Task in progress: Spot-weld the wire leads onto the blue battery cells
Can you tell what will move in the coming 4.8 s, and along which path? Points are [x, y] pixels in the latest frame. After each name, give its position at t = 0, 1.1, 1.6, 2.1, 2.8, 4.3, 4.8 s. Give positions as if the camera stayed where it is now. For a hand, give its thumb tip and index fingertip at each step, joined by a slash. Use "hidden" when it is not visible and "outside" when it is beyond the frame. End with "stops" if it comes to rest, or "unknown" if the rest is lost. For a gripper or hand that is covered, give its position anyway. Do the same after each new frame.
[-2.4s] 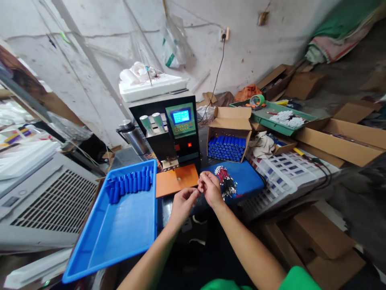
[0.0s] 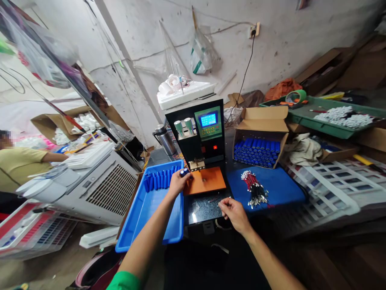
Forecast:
blue battery cell: [185, 172] [202, 176] stops
blue battery cell: [182, 174] [190, 172] stops
red and black wire lead: [224, 202] [207, 171] [206, 169] [206, 169] [206, 170] [207, 173] [208, 172]
left hand: [193, 172]/[192, 172] [205, 177]/[205, 177] [205, 177]/[205, 173] [205, 177]/[206, 173] [205, 177]/[206, 173] [205, 176]/[205, 175] [200, 178]/[202, 173]
right hand: [219, 202]/[221, 207] [207, 168]/[206, 172] [203, 169]/[203, 172] [203, 169]/[203, 171] [203, 170]/[203, 171] [205, 174]/[207, 177] [206, 172]/[210, 177]

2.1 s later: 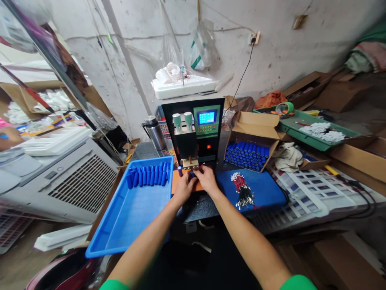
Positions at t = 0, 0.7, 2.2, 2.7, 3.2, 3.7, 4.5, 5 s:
red and black wire lead: [197, 169] [197, 170] [198, 172] [200, 172] [200, 174] [198, 178] [204, 173] [199, 170]
left hand: [195, 177]/[196, 173] [195, 177]/[196, 173] [195, 176]/[195, 175] [190, 177]/[192, 172] [193, 185]/[193, 187] [195, 183]/[195, 181] [197, 176]/[196, 176] [195, 177]/[195, 173]
right hand: [194, 169]/[194, 171] [194, 169]/[193, 171] [196, 174]/[198, 177] [198, 172]/[201, 177] [199, 172]/[201, 177] [198, 177]/[199, 179] [203, 170]/[203, 174] [199, 168]/[200, 172]

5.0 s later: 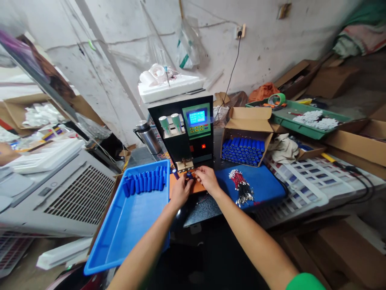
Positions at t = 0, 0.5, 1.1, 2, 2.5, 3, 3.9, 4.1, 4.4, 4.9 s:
blue battery cell: [189, 176] [188, 177] [188, 176] [188, 176] [187, 177] [205, 173] hidden hidden hidden hidden
red and black wire lead: [195, 172] [194, 172] [193, 171] [193, 171] [194, 178] [213, 172] hidden hidden hidden hidden
left hand: [192, 179]/[192, 175] [191, 179]/[191, 175] [191, 179]/[191, 174] [190, 179]/[191, 174] [191, 179]/[192, 178] [207, 174]/[206, 170] [227, 142]/[228, 133] [227, 147]/[227, 133] [216, 175]/[221, 169] [196, 192]/[196, 191]

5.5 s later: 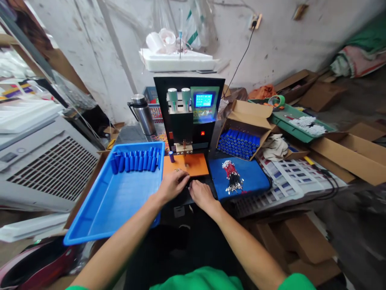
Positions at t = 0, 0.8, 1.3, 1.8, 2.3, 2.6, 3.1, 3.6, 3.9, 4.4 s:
blue battery cell: [172, 157] [172, 157] [172, 157] [170, 159] [182, 161] stops
red and black wire lead: [189, 184] [201, 177] [196, 174] [205, 172] [207, 168] [194, 158] [189, 156] stops
left hand: [189, 177]/[189, 179] [196, 184]/[198, 181] [192, 177]/[189, 180] [171, 159]/[164, 154] [187, 162]/[187, 161] [186, 163]/[186, 160] [185, 164]/[186, 157] stops
right hand: [191, 187]/[190, 188] [205, 167]/[207, 172] [203, 169]/[199, 171] [200, 170]/[201, 172] [205, 166]/[204, 168] [194, 156]/[194, 159] [187, 155]/[187, 158] [186, 156]/[186, 159] [186, 156]/[186, 159] [189, 158]/[190, 160]

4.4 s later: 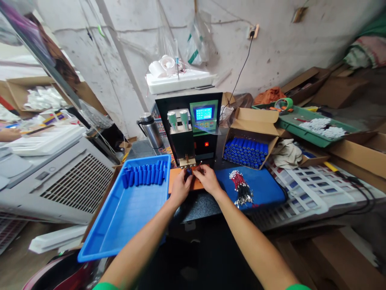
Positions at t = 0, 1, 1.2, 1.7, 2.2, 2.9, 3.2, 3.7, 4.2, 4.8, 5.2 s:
red and black wire lead: [195, 169] [197, 175] [197, 175] [195, 179] [199, 173] [200, 171] [199, 171] [196, 171] [194, 168] stops
left hand: [192, 175]/[194, 168] [188, 183]/[189, 184] [190, 183]/[190, 185] [192, 182]/[192, 184] [193, 186]/[197, 174] [192, 173]/[190, 176] [191, 174]/[191, 173] [192, 175]/[193, 173] [191, 175]/[193, 171] stops
right hand: [194, 170]/[195, 171] [198, 170]/[200, 175] [198, 171]/[199, 175] [194, 178]/[195, 179] [201, 170]/[202, 173] [202, 169]/[202, 172] [202, 169]/[202, 172] [197, 169]/[198, 172] [193, 168]/[192, 170] stops

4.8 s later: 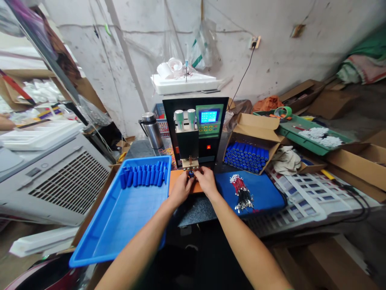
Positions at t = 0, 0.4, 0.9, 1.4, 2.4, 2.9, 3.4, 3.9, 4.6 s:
blue battery cell: [191, 174] [190, 174] [190, 174] [214, 171] hidden hidden hidden hidden hidden
red and black wire lead: [196, 170] [196, 170] [196, 176] [222, 170] hidden hidden hidden hidden hidden
red and black wire lead: hidden hidden hidden hidden hidden hidden hidden [238, 175] [225, 174]
left hand: [193, 178]/[195, 172] [193, 178]/[195, 171] [194, 176]/[195, 173] [212, 173]/[211, 167] [227, 144]/[232, 139] [234, 170]/[238, 165] [200, 196]/[203, 194] [200, 197]/[203, 197] [200, 192]/[201, 188]
right hand: [194, 170]/[194, 173] [194, 170]/[194, 172] [202, 175]/[203, 178] [266, 169]/[262, 174] [263, 171]/[259, 176] [262, 172]/[258, 177] [244, 171]/[243, 174] [240, 172]/[240, 175] [231, 164]/[231, 167]

